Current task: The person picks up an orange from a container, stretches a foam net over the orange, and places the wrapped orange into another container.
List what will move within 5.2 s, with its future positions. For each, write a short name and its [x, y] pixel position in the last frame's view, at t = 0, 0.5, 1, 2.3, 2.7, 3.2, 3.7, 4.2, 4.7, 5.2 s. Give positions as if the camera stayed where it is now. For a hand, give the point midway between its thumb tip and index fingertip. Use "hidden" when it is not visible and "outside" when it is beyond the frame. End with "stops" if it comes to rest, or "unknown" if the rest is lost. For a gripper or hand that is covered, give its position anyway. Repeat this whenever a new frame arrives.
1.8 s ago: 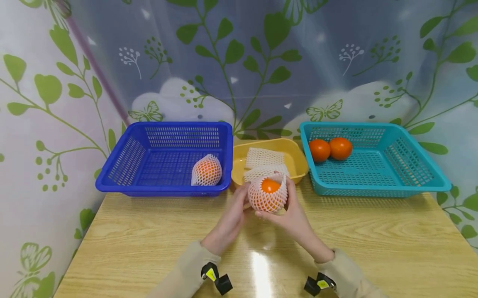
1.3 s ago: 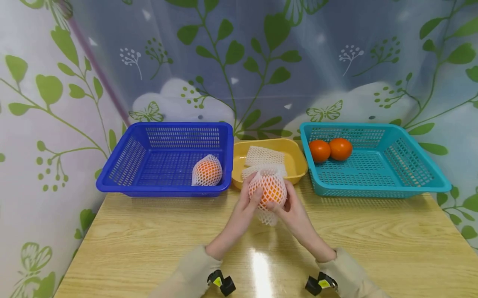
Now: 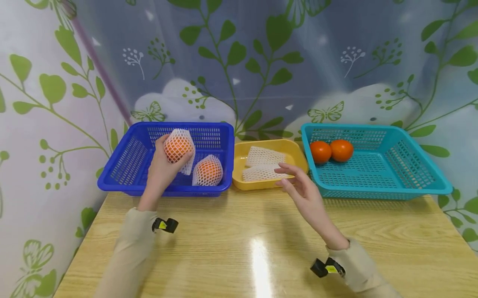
orange in white foam net: [178, 148] [181, 169] [179, 170] [178, 170] [177, 170] [173, 171] stops
orange: [320, 152] [320, 152] [320, 152] [318, 151] [320, 139] [323, 128] [292, 158] [276, 178] [269, 187] [264, 206]
left hand: [184, 144] [182, 162] [183, 160] [182, 157] [180, 154] [191, 141] [256, 161] [276, 174] [268, 181] [263, 201]
right hand: [279, 172] [289, 165] [316, 141] [309, 153] [313, 141] [316, 130] [289, 159] [274, 177] [274, 180] [265, 201]

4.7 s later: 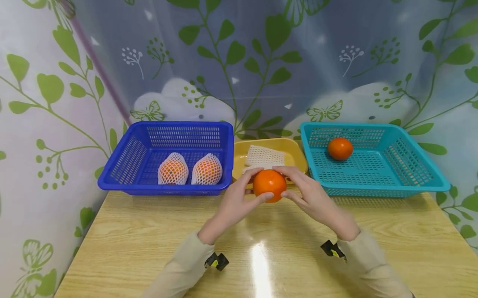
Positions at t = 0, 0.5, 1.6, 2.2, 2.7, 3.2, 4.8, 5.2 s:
orange: [269, 185] [263, 205] [262, 209] stops
white foam net: [255, 169] [255, 169] [255, 169] [262, 171] [265, 150] [271, 163] [275, 200] [264, 188]
left hand: [267, 180] [263, 199] [262, 203] [262, 204] [261, 190] [256, 167] [265, 180] [258, 177]
right hand: [273, 179] [265, 200] [271, 172] [270, 168] [280, 151] [277, 162] unknown

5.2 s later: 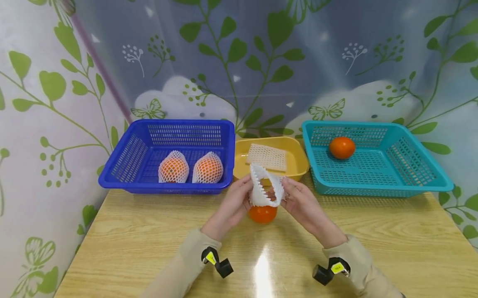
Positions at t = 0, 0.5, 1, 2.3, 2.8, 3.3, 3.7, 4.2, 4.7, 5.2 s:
orange: [262, 210] [262, 210] [262, 210] [261, 199] [259, 199] [261, 198] [261, 199] [258, 192] [270, 182] [255, 178]
white foam net: [265, 187] [262, 201] [261, 207] [261, 200] [260, 200] [262, 199] [262, 201] [258, 197] [270, 185] [256, 179]
left hand: [259, 176] [255, 182] [251, 189] [248, 179] [251, 181] [253, 182] [254, 183] [253, 184] [259, 171] [254, 169]
right hand: [275, 180] [275, 186] [274, 193] [269, 181] [267, 182] [270, 181] [271, 183] [262, 184] [272, 175] [268, 178]

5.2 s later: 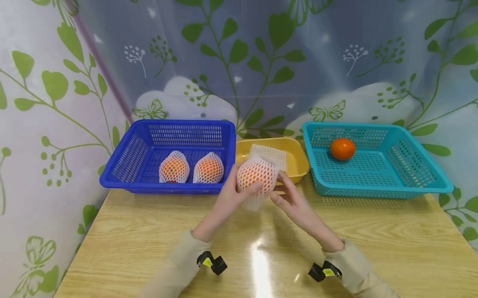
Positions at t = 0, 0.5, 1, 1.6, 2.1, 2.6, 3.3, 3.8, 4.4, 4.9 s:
orange: [256, 178] [164, 139] [148, 158] [151, 168] [145, 168] stops
orange: [342, 149] [342, 149] [342, 149] [342, 149] [342, 149] [342, 149] [341, 150] [340, 125] [306, 140] [282, 173]
white foam net: [257, 180] [166, 139] [151, 158] [153, 168] [143, 169] stops
left hand: [255, 169] [172, 138] [152, 154] [155, 156] [197, 154] [238, 179] [246, 190] [253, 193] [266, 184] [276, 177]
right hand: [269, 178] [276, 186] [279, 185] [286, 180] [324, 130] [337, 113] [329, 151] [327, 128] [299, 143] [276, 169]

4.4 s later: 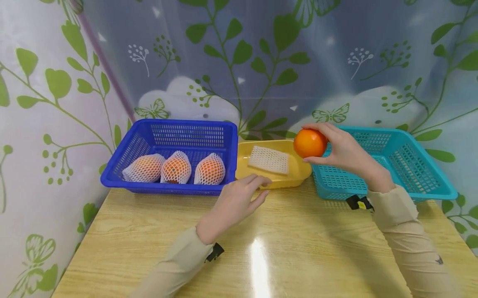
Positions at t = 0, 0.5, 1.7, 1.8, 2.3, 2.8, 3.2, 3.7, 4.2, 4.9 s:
orange: [310, 143] [285, 176] [269, 191] [268, 196] [264, 211] stops
left hand: [268, 186] [279, 179] [270, 188] [269, 193] [266, 206] [266, 209] stops
right hand: [302, 145] [278, 171] [274, 190] [272, 194] [267, 205] [266, 209] [269, 199] [272, 164] [271, 164] [274, 161]

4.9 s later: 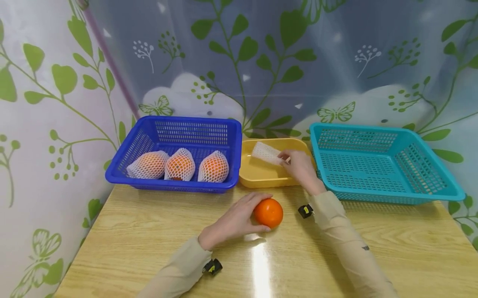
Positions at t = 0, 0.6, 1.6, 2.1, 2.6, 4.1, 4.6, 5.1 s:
white foam net: [269, 154] [280, 136] [273, 174] [279, 190] [271, 193] [269, 212] [268, 209] [267, 206]
left hand: [270, 209] [269, 191] [255, 169] [269, 177] [269, 182] [258, 193] [256, 194] [253, 186]
right hand: [278, 159] [286, 153] [282, 183] [277, 182] [275, 183] [281, 196] [280, 198] [275, 193]

